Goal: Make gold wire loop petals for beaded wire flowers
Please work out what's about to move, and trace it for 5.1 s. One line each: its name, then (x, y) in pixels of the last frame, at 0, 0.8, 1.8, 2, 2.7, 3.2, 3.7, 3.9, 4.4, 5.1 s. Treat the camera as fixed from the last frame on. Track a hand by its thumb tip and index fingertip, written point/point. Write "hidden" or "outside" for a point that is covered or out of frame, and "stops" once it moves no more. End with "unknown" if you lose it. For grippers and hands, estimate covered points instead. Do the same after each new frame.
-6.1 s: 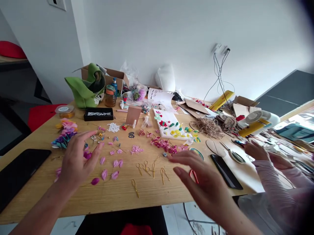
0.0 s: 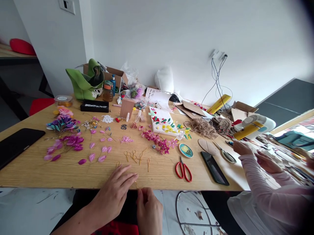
gold wire loop: (136, 184) (135, 187) (137, 186) (136, 185) (134, 181) (134, 180) (126, 175) stops
gold wire loop: (140, 159) (140, 159) (140, 159) (140, 159) (140, 159) (140, 159) (140, 159) (141, 157) (147, 159) (133, 178)
left hand: (121, 187)/(139, 177) (128, 190)/(139, 180) (131, 193)/(138, 180) (130, 192)/(137, 179) (129, 192)/(138, 184) (123, 189)/(137, 184) (121, 185)/(129, 181) (122, 185)/(128, 181) (122, 179)/(128, 174) (135, 168)/(135, 165)
right hand: (141, 189)/(138, 196) (140, 185)/(131, 197) (142, 194)/(139, 189) (139, 198)/(136, 187) (142, 201)/(133, 186) (140, 197)/(137, 187) (145, 165)/(142, 166) (145, 163)/(142, 164) (151, 162)/(146, 165) (140, 178)/(134, 189)

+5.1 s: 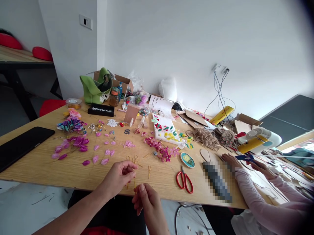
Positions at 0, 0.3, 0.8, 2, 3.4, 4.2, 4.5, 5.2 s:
gold wire loop: (149, 172) (149, 172) (149, 172) (149, 172) (149, 172) (149, 178) (147, 176) (146, 179)
left hand: (137, 173)/(137, 170) (139, 174)/(138, 167) (129, 192)/(139, 191) (133, 210)/(139, 195) (135, 193)/(140, 193) (146, 195)/(147, 186) (146, 199)/(150, 186) (143, 198)/(148, 187)
right hand: (141, 182)/(134, 194) (141, 188)/(136, 200) (137, 189)/(131, 203) (139, 193)/(135, 187) (147, 189)/(137, 177) (155, 187)/(146, 177) (150, 186)/(142, 184) (157, 187)/(146, 176)

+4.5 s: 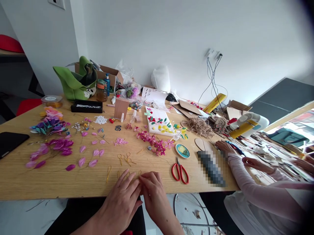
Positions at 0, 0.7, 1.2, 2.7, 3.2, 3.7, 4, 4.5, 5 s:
gold wire loop: (140, 175) (139, 178) (139, 176) (132, 176) stops
gold wire loop: hidden hidden hidden (145, 177) (134, 186) (135, 189) (135, 195) stops
left hand: (140, 199)/(144, 185) (137, 198)/(142, 185) (137, 197)/(143, 185) (135, 182)/(139, 179) (134, 182)/(131, 190) (130, 185)/(126, 195) (132, 188)/(127, 198) (135, 187)/(132, 197) (133, 190)/(129, 199)
right hand: (144, 184)/(135, 183) (152, 183)/(139, 174) (146, 177)/(137, 174) (150, 180)/(144, 183) (141, 185)/(135, 192) (139, 188)/(139, 195) (140, 192)/(140, 201) (142, 191)/(142, 198) (140, 194)/(140, 202)

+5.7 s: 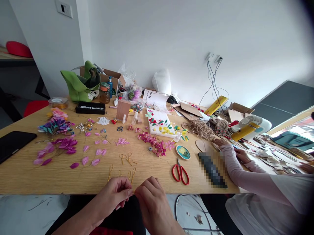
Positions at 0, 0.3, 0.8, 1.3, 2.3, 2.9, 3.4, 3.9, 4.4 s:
gold wire loop: (134, 193) (134, 192) (133, 192) (131, 197) (93, 176) (97, 169) (105, 164) (111, 161) (109, 163)
left hand: (139, 189)/(129, 195) (136, 186)/(129, 195) (138, 187)/(129, 197) (135, 194)/(127, 204) (88, 179)/(87, 187) (90, 179)/(98, 172) (104, 175)/(107, 167) (109, 174)/(112, 165) (107, 174)/(112, 169)
right hand: (139, 191)/(136, 201) (142, 193)/(135, 197) (139, 196)/(133, 197) (134, 201)/(131, 204) (109, 165)/(103, 166) (114, 165)/(113, 168) (114, 154)/(111, 156) (115, 159)/(116, 158) (118, 157)/(110, 164)

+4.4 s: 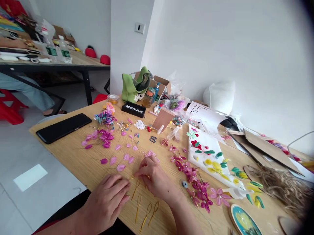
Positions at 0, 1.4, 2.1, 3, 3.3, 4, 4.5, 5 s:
left hand: (126, 193)/(133, 188) (128, 189)/(132, 180) (127, 188)/(132, 179) (127, 189)/(131, 184) (127, 192)/(131, 185) (128, 191)/(133, 180) stops
right hand: (143, 175)/(133, 180) (136, 174)/(135, 182) (134, 175)/(133, 183) (133, 177)/(134, 185) (132, 178)/(133, 185) (142, 167)/(138, 175) (137, 173)/(134, 181) (137, 171)/(135, 180)

